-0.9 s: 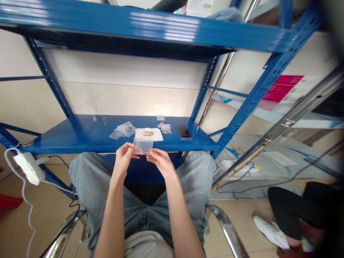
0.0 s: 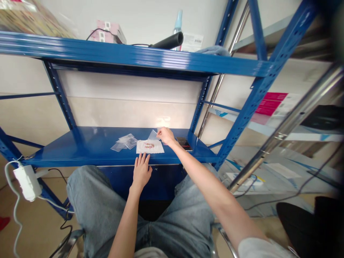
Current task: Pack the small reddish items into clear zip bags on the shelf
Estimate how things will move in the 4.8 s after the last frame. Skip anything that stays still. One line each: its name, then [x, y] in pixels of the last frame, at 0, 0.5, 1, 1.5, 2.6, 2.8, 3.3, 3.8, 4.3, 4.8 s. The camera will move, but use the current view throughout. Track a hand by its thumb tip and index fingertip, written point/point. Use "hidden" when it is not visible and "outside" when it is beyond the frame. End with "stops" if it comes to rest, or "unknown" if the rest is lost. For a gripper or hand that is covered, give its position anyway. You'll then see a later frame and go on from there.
small clear zip bag: hidden hidden hidden hidden [164, 140] [162, 130] [146, 158] [151, 162] [149, 160] [148, 159]
left hand: [149, 165]/[151, 154] [146, 159]/[148, 149] [155, 152]/[153, 144] [155, 152]/[152, 144] [148, 151]/[146, 143] [146, 145]/[144, 139] [142, 153]/[146, 158] [149, 159]/[149, 163] [150, 158]/[149, 157] [150, 159]/[149, 162]
right hand: [158, 136]/[157, 136] [151, 135]/[150, 136] [151, 135]/[150, 135] [152, 131]/[150, 133] [168, 140]/[166, 141] [168, 130]/[166, 130] [149, 158]/[149, 161] [155, 156]/[157, 156] [152, 158]/[150, 158] [150, 159]/[148, 164]

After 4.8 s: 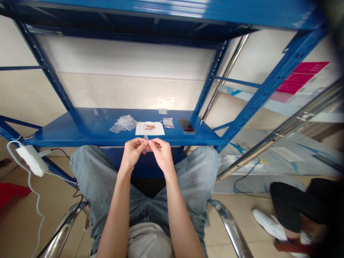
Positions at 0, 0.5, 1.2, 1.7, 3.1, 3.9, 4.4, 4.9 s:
small clear zip bag: [147, 141] [149, 142] [154, 142] [155, 142] [143, 140] [149, 139] [143, 122] [130, 109]
left hand: [148, 142]/[148, 144] [151, 141]/[148, 143] [154, 141]/[156, 142] [155, 145]/[156, 145] [141, 138]/[142, 141] [136, 135]/[137, 138] [141, 137]/[141, 137] unknown
right hand: [149, 141]/[147, 146] [151, 141]/[149, 143] [154, 140]/[153, 142] [155, 143]/[158, 146] [155, 140]/[159, 133] [156, 142]/[156, 140] [149, 124]/[149, 125] [134, 107]/[134, 109]

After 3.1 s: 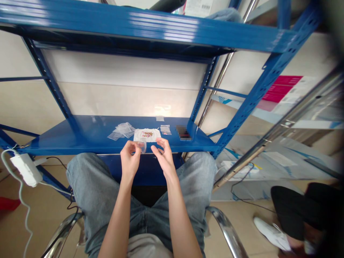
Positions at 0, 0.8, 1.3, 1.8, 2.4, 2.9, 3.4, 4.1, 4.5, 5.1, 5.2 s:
small clear zip bag: [140, 147] [146, 146] [141, 129] [128, 116] [143, 120] [144, 122] [129, 112] hidden hidden hidden hidden
small clear zip bag: [165, 129] [165, 129] [165, 129] [165, 129] [165, 129] [165, 129] [165, 129] [165, 129] [161, 115] [145, 152] [145, 154]
right hand: [152, 146]/[156, 140] [153, 148]/[153, 146] [147, 131]/[147, 132] [132, 115]/[132, 116] [145, 121]/[145, 121] [147, 120]/[145, 121] [132, 114]/[130, 115] [165, 129]/[165, 127] [165, 119]/[165, 121] [142, 148]/[148, 151] [144, 150]/[149, 153]

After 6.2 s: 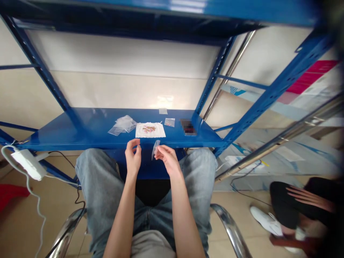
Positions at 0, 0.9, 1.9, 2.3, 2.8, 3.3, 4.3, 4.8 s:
small clear zip bag: [156, 149] [151, 155] [152, 154] [150, 154] [153, 151] [154, 149] [156, 152] [157, 153]
left hand: [141, 145]/[140, 141] [151, 154]/[152, 158] [150, 156]/[151, 159] [150, 157]/[148, 164] [148, 156]/[148, 161] [142, 146]/[143, 144] [151, 153]/[151, 151] [155, 152]/[156, 144]
right hand: [157, 147]/[156, 149] [150, 150]/[151, 155] [153, 154]/[153, 158] [154, 157]/[156, 160] [157, 154]/[156, 145] [161, 148]/[161, 146] [164, 144]/[157, 147] [163, 151]/[157, 152]

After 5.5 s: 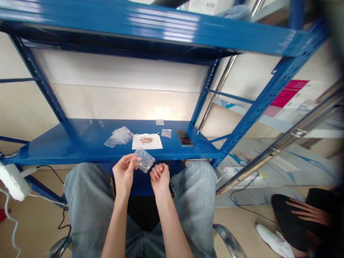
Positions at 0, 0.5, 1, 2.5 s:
small clear zip bag: [144, 161] [141, 161] [136, 162] hidden
left hand: [136, 156]/[136, 154] [133, 157]/[133, 155] [129, 158]/[129, 158] [146, 152]/[150, 144]
right hand: [162, 161]/[162, 170] [158, 123]/[155, 125] [155, 123]/[151, 125] [154, 141]/[155, 144]

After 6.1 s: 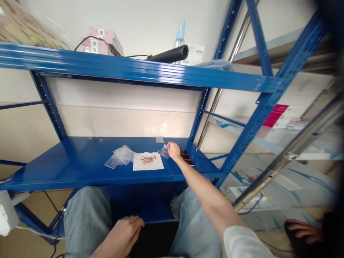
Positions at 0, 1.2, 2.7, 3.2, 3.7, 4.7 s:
small clear zip bag: [164, 151] [153, 183] [153, 190] [151, 183] [156, 184] [157, 182]
right hand: [171, 147]/[168, 147] [155, 185]/[152, 186] [153, 185]/[152, 190] [155, 187]/[155, 186] [158, 188]/[157, 183] [168, 177]/[163, 178]

